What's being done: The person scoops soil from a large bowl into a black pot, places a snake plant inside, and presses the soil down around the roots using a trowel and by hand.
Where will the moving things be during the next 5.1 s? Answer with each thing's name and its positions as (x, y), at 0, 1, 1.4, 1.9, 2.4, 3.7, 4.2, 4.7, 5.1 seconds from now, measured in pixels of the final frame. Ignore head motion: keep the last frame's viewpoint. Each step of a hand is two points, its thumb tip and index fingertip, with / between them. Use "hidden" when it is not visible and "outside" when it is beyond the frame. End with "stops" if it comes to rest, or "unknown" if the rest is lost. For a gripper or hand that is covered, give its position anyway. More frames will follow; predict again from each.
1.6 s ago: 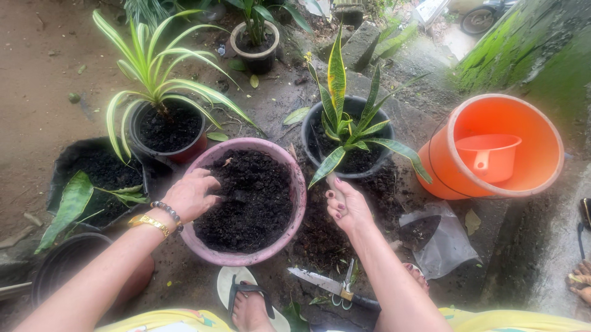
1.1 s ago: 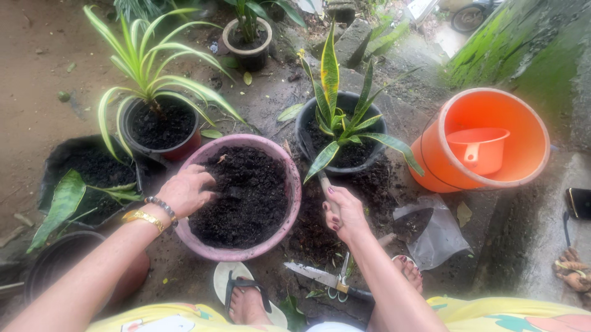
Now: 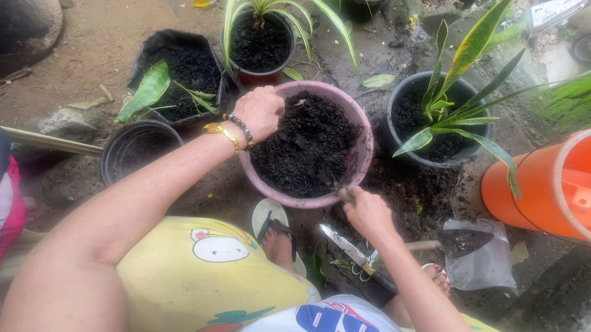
narrow hand trowel with wooden handle: (341, 192) (340, 188) (422, 215) (456, 180) (471, 180) (443, 169) (422, 159) (421, 165) (420, 174)
left hand: (272, 113)/(278, 116) (277, 120)/(280, 121) (275, 124)/(279, 124) (275, 129)/(278, 129) (277, 130)/(280, 130) (280, 137)/(281, 134) (281, 139)/(281, 136) (278, 137)/(281, 135) (272, 130)/(275, 132)
right hand: (348, 202)/(348, 195) (355, 214)/(350, 201) (431, 249)/(427, 234) (458, 182)/(454, 193) (476, 189)/(471, 194) (459, 184)/(447, 170) (426, 179)/(429, 157) (423, 197)/(428, 177) (423, 208)/(431, 185)

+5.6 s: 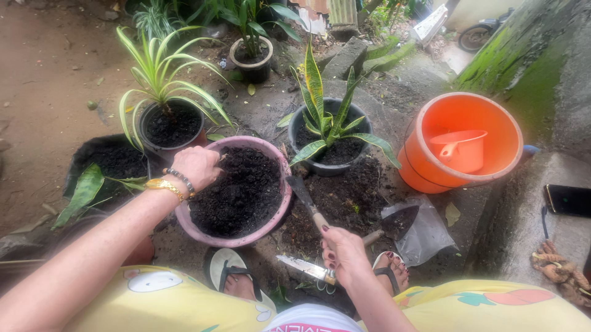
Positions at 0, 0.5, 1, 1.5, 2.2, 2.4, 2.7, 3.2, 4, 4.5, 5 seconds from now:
narrow hand trowel with wooden handle: (313, 211) (300, 227) (298, 220) (253, 223) (235, 219) (236, 224) (258, 222) (333, 213) (388, 122) (365, 124) (370, 128)
left hand: (217, 170)/(212, 168) (196, 163)/(196, 146) (166, 170)/(159, 152) (156, 187)/(151, 162) (149, 190)/(144, 165) (153, 195)/(148, 171) (171, 198)/(170, 169) (193, 205)/(197, 176) (163, 223)/(178, 207) stops
right hand: (324, 231)/(323, 232) (312, 248)/(311, 246) (310, 237)/(313, 227) (257, 226)/(258, 221) (243, 226)/(240, 218) (245, 229)/(243, 220) (271, 233)/(269, 222) (350, 235)/(349, 218) (401, 129)/(399, 127) (376, 135)/(370, 128) (380, 135)/(372, 132)

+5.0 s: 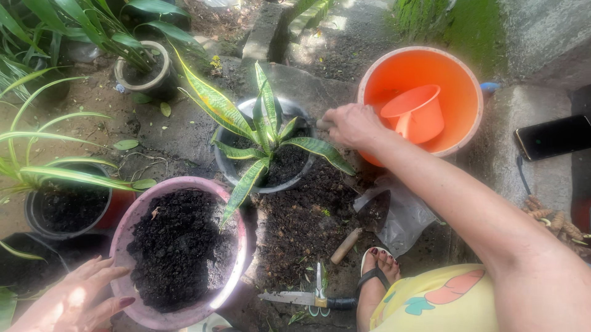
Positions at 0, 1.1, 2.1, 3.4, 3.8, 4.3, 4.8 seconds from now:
narrow hand trowel with wooden handle: (320, 123) (319, 115) (333, 125) (296, 168) (301, 171) (329, 171) (381, 198)
black pot with snake plant: (265, 144) (265, 144) (265, 144) (265, 144) (265, 144) (265, 144) (283, 143)
left hand: (115, 315)/(128, 287) (116, 308)/(135, 288) (132, 296)/(136, 255) (139, 303)/(138, 273) (140, 298)/(136, 268) (212, 273)/(213, 264) (282, 179)/(287, 181)
right hand: (333, 128)/(324, 126) (332, 120)/(321, 117) (335, 127)/(346, 115) (306, 172)/(301, 166) (313, 175)/(302, 167) (338, 176)/(339, 167) (407, 212)/(407, 188)

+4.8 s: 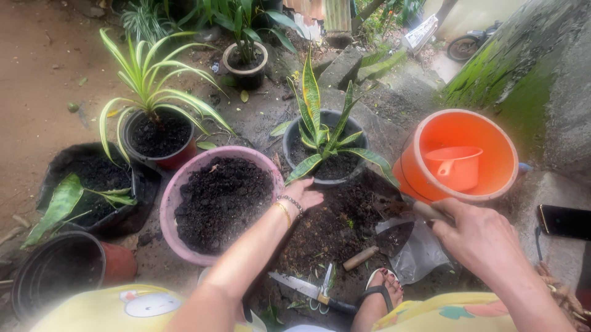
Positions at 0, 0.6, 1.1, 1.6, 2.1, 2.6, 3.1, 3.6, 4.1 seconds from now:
narrow hand trowel with wooden handle: (413, 205) (415, 195) (421, 193) (427, 184) (431, 170) (436, 180) (430, 179) (398, 191) (359, 178)
left hand: (312, 178)/(313, 183) (315, 163)/(321, 161) (337, 170)/(338, 173) (354, 163)/(357, 162) (337, 181)/(338, 179) (306, 159)/(305, 164) (312, 168)/(312, 170) (326, 173)/(323, 176) (284, 206)/(282, 211)
right hand: (434, 220)/(436, 204) (439, 221)/(443, 200) (445, 218)/(450, 198) (448, 209)/(457, 190) (458, 203)/(467, 188) (462, 211)/(471, 191) (458, 211)/(467, 193) (420, 209)/(426, 199) (364, 179)/(370, 182)

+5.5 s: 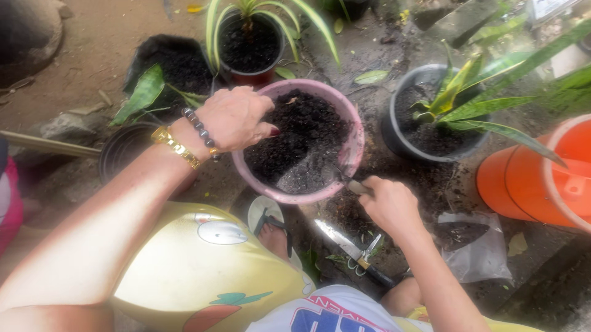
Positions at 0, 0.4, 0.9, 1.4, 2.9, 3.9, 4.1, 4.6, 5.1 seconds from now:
narrow hand trowel with wooden handle: (349, 183) (321, 188) (307, 187) (325, 188) (412, 149) (409, 129) (409, 133) (425, 160) (387, 179)
left hand: (274, 132)/(262, 117) (269, 132)/(260, 116) (274, 134)/(270, 113) (295, 133)/(298, 106) (295, 145)/(302, 121) (292, 157)/(302, 132) (298, 158)/(310, 132) (303, 157)/(316, 130) (298, 145)/(297, 125)
right hand: (363, 197)/(364, 185) (328, 194)/(329, 189) (317, 197)/(316, 191) (335, 205)/(331, 198) (415, 170)/(410, 167) (409, 149)/(410, 149) (409, 148)/(410, 150) (431, 174)/(426, 177) (397, 203)/(394, 195)

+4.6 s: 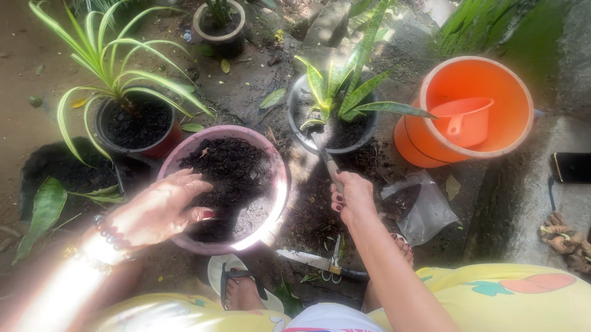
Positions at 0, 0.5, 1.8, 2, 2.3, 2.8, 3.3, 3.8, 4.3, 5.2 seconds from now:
narrow hand trowel with wooden handle: (329, 162) (300, 195) (252, 227) (255, 229) (263, 225) (267, 220) (306, 211) (366, 182) (367, 157) (351, 156)
left hand: (206, 214)/(210, 183) (198, 204)/(190, 186) (177, 221)/(173, 197) (180, 219)/(174, 194) (187, 214)/(181, 190) (187, 212)/(182, 186) (192, 210)/(189, 181) (194, 211)/(193, 183) (190, 207)/(193, 185) (187, 210)/(191, 193)
right hand: (339, 173)/(337, 176) (315, 214)/(313, 206) (259, 232)/(262, 230) (268, 237)/(265, 232) (279, 235)/(274, 231) (287, 234)/(282, 227) (329, 230)/(322, 220) (384, 202)/(381, 193) (372, 168)/(374, 159) (357, 176)/(363, 170)

